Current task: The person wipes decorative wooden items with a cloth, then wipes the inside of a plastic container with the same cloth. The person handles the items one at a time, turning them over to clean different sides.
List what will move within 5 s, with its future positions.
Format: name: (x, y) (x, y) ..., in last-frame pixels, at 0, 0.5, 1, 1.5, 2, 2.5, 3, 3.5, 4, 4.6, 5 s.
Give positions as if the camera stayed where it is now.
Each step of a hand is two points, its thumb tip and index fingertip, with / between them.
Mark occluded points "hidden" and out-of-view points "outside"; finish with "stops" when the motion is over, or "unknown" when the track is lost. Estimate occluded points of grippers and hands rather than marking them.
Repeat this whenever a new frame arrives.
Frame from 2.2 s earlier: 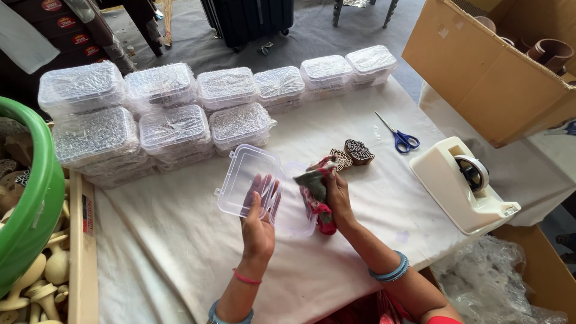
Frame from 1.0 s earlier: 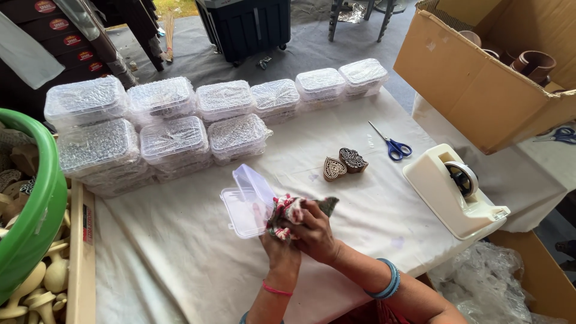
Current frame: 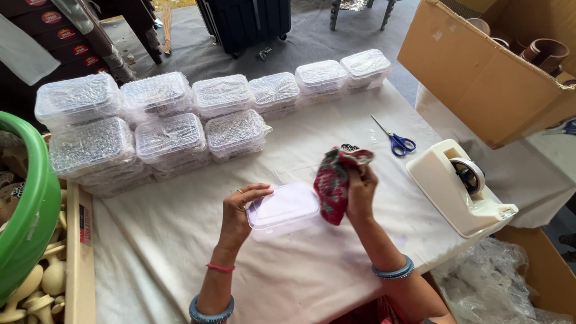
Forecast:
clear plastic container with hinged lid: (284, 210) (282, 213) (274, 213) (278, 214) (276, 212) (285, 215) (273, 208) (274, 199) (286, 214) (271, 199) (261, 189)
red and green floral cloth: (337, 183) (293, 191) (292, 180) (300, 183) (304, 197) (303, 179) (303, 178) (308, 179) (305, 178) (321, 180) (299, 188)
left hand: (266, 203)/(273, 188) (260, 206)/(252, 190) (257, 205)/(253, 193) (256, 207)/(256, 198) (257, 207)/(257, 196) (258, 206)/(260, 194) (248, 201)/(245, 185) (249, 199)/(239, 182) (267, 203)/(270, 187) (256, 197)/(265, 190) (259, 197)/(245, 184)
right hand: (350, 165)/(347, 158) (295, 208)/(293, 194) (262, 200)/(262, 186) (271, 198)/(274, 189) (294, 224)/(287, 211) (281, 191)/(273, 182) (296, 177)/(289, 174) (302, 187)/(299, 183) (300, 189)/(299, 183) (322, 166)/(318, 165) (293, 211)/(292, 195)

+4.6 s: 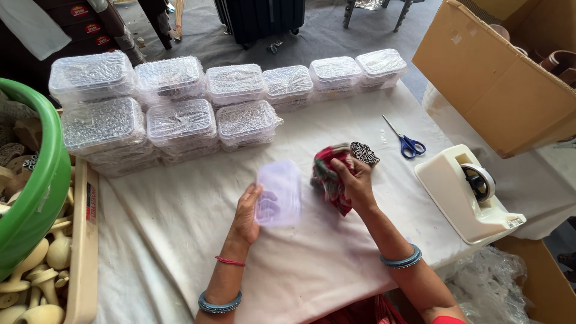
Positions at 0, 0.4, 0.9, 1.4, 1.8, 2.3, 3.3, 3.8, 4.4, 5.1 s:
clear plastic container with hinged lid: (279, 193) (270, 182) (283, 188) (284, 192) (269, 188) (286, 204) (283, 199) (279, 195) (290, 192) (284, 195)
red and green floral cloth: (331, 176) (309, 184) (328, 179) (318, 177) (317, 185) (314, 175) (316, 181) (312, 185) (333, 174) (301, 188)
left hand: (265, 189)/(273, 183) (268, 190)/(254, 176) (273, 194)/(263, 174) (274, 195)/(270, 175) (258, 191)/(250, 176) (285, 208)/(260, 170) (289, 208)/(257, 172) (253, 189)/(244, 173) (296, 218)/(277, 187) (293, 226)/(262, 175)
right hand: (334, 163)/(330, 162) (301, 206)/(301, 190) (331, 172)/(331, 168) (316, 188)/(313, 183) (322, 183)/(320, 173) (313, 190)/(309, 181) (313, 188)/(308, 178) (306, 188)/(307, 175) (333, 165)/(335, 163) (291, 208)/(286, 193)

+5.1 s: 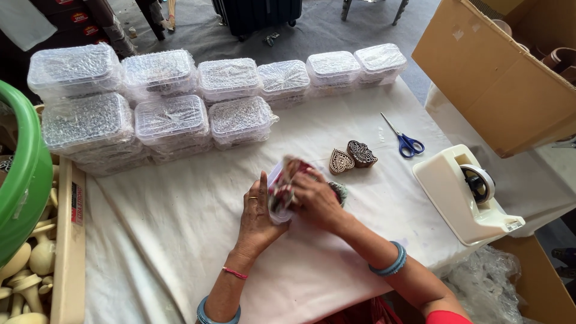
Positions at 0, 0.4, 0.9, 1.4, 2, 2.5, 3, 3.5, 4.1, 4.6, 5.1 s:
clear plastic container with hinged lid: (282, 192) (286, 189) (275, 191) (264, 195) (266, 201) (267, 202) (259, 205) (267, 202) (260, 197) (243, 188) (257, 184)
red and green floral cloth: (300, 184) (325, 183) (318, 189) (325, 189) (268, 185) (277, 170) (284, 190) (269, 196) (276, 171) (269, 179) (276, 172)
left hand: (291, 223)/(260, 172) (299, 220)/(268, 174) (268, 197)/(256, 182) (220, 183)/(239, 174) (216, 183)/(247, 170) (226, 188)/(247, 169) (218, 187)/(238, 165) (220, 185)/(251, 178) (245, 188)/(248, 171) (225, 188)/(232, 168) (240, 190)/(247, 178)
right hand: (289, 205)/(284, 190) (319, 174)/(317, 169) (307, 191)/(305, 177) (311, 190)/(310, 177) (255, 207)/(236, 181) (270, 182)/(267, 160) (263, 212)/(263, 196) (261, 228)/(236, 203) (275, 190)/(271, 178) (275, 202)/(264, 182) (266, 199)/(258, 178)

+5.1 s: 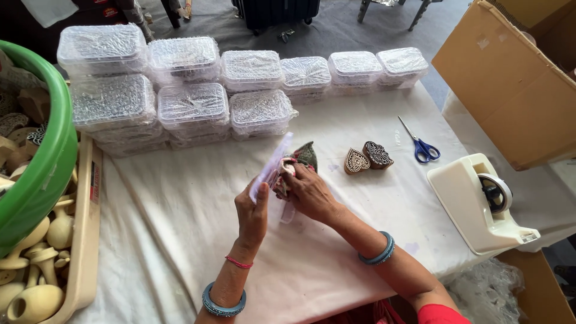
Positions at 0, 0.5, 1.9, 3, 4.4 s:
clear plastic container with hinged lid: (277, 177) (288, 177) (258, 175) (271, 185) (295, 169)
red and green floral cloth: (296, 167) (308, 186) (289, 207) (306, 200) (419, 216)
left hand: (262, 181)/(268, 170) (281, 189)/(280, 168) (250, 190)/(255, 172) (239, 174)/(262, 170) (276, 151)/(281, 161)
right hand: (284, 193)/(278, 172) (289, 204)/(292, 193) (272, 229)/(263, 212) (301, 174)/(291, 170) (338, 206)/(334, 187)

